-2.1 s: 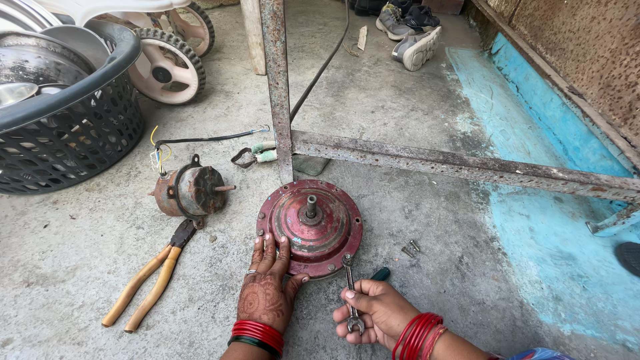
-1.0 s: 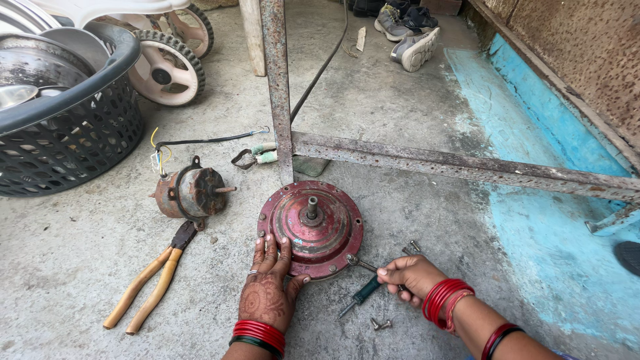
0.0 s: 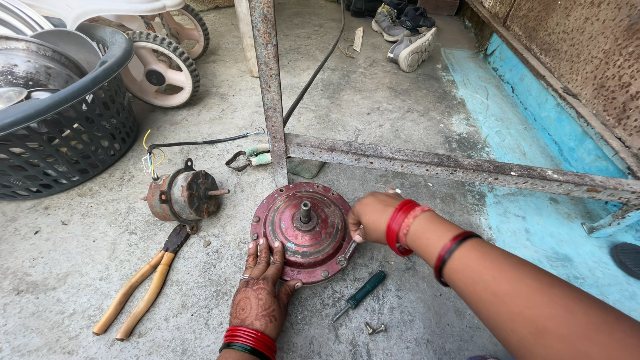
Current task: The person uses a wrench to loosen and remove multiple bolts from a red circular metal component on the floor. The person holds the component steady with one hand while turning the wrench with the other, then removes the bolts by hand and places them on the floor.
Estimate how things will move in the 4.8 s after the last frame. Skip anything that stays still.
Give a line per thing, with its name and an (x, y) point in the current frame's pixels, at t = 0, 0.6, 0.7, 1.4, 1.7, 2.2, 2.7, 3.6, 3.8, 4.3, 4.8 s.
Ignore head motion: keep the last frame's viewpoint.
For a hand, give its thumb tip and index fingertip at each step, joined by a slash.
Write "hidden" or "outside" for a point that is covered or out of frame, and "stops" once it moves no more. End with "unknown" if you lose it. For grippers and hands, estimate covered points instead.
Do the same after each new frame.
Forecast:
silver open-ended wrench: (353, 244) (366, 290) (359, 293) (339, 296) (339, 295) (341, 295) (342, 296) (360, 287) (364, 276) (364, 259) (348, 240)
left hand: (299, 282)/(277, 238) (299, 281)/(276, 238) (300, 282)/(278, 239) (300, 281)/(277, 239) (299, 281)/(277, 239) (323, 274)/(270, 236) (325, 277)/(271, 233) (315, 274)/(271, 231) (315, 272)/(272, 231) (313, 277)/(271, 232) (314, 277)/(271, 232)
right hand: (361, 239)/(360, 238) (367, 288)/(364, 288) (356, 290)/(352, 293) (336, 293)/(335, 296) (336, 293)/(335, 299) (338, 292)/(338, 297) (337, 296)/(340, 299) (360, 294)/(360, 299) (362, 281)/(359, 274) (370, 267)/(375, 271) (357, 228)/(355, 227)

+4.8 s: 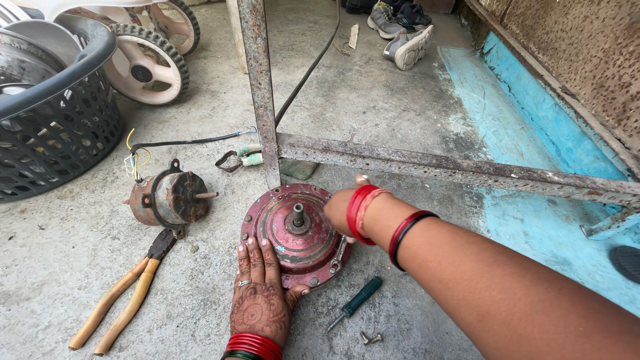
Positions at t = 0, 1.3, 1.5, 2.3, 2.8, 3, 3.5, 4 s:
silver open-ended wrench: (343, 246) (339, 311) (333, 309) (357, 295) (363, 268) (355, 260) (335, 252) (369, 273)
right hand: (353, 234)/(351, 233) (333, 309)/(332, 319) (330, 306)/(328, 315) (359, 299)/(366, 307) (366, 270)/(370, 274) (363, 258)/(364, 256) (330, 229)/(334, 230) (364, 277)/(362, 278)

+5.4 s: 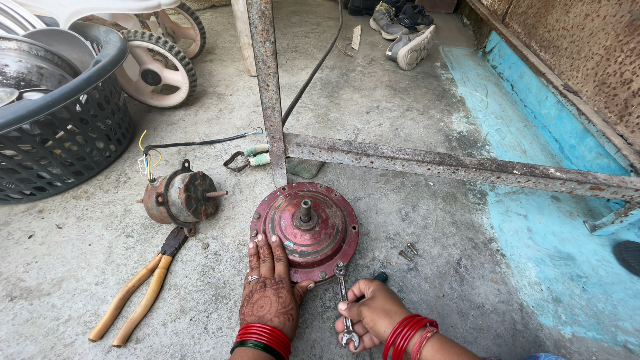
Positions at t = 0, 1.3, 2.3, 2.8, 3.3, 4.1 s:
silver open-ended wrench: (345, 304) (363, 255) (355, 306) (337, 306) (335, 304) (353, 296)
right hand: (340, 305)/(345, 302) (386, 253)/(367, 247) (352, 306)/(348, 310) (331, 304)/(332, 310) (329, 302)/(329, 305) (348, 298)/(355, 302)

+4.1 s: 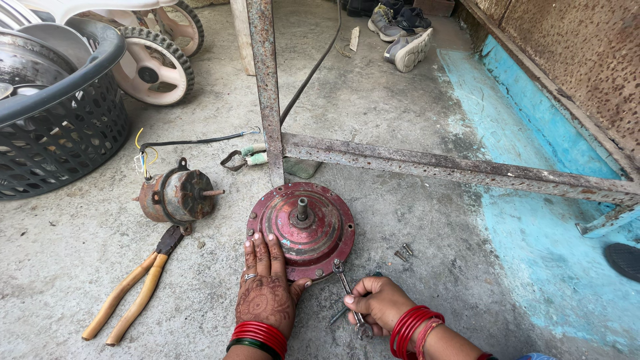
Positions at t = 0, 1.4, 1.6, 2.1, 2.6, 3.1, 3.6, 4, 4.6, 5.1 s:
silver open-ended wrench: (349, 295) (351, 246) (349, 246) (375, 287) (339, 310) (332, 297) (341, 299) (354, 289) (361, 261) (354, 237)
right hand: (345, 297)/(352, 301) (358, 243)/(356, 238) (359, 243)/(356, 238) (371, 286)/(373, 289) (336, 303)/(334, 307) (330, 291)/(327, 294) (336, 295)/(336, 297) (351, 288)/(353, 294) (362, 257)/(366, 259) (360, 232)/(361, 231)

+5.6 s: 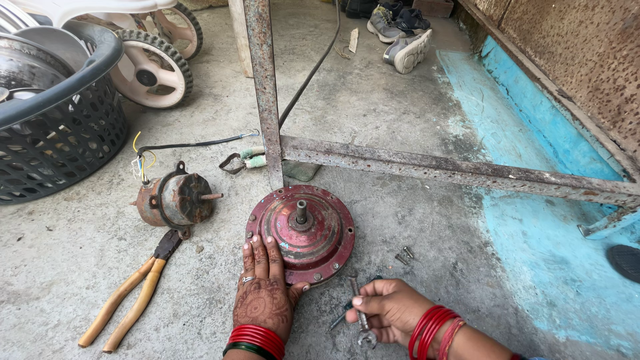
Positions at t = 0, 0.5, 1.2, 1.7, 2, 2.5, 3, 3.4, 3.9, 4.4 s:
silver open-ended wrench: (360, 309) (332, 305) (354, 287) (358, 262) (350, 256) (376, 281) (337, 316) (331, 310) (327, 303) (341, 303)
right hand: (355, 299)/(357, 301) (330, 298)/(330, 302) (354, 289)/(352, 293) (360, 259)/(361, 261) (357, 252)/(357, 251) (368, 273)/(370, 278) (334, 305)/(335, 310) (330, 299)/(330, 304) (325, 295)/(325, 299) (336, 295)/(339, 298)

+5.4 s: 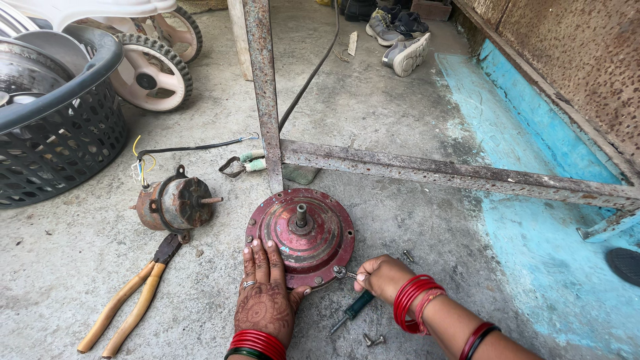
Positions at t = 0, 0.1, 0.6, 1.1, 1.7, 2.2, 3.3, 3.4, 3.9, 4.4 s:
silver open-ended wrench: (358, 277) (357, 271) (342, 255) (375, 272) (337, 310) (340, 308) (351, 263) (349, 261) (354, 256) (352, 252)
right hand: (359, 278)/(359, 290) (357, 274)/(358, 284) (351, 248)/(348, 251) (365, 264)/(368, 270) (334, 299)/(329, 305) (334, 294)/(333, 301) (355, 262)/(358, 262) (354, 260)/(357, 261) (356, 252)/(357, 253) (356, 250)/(360, 226)

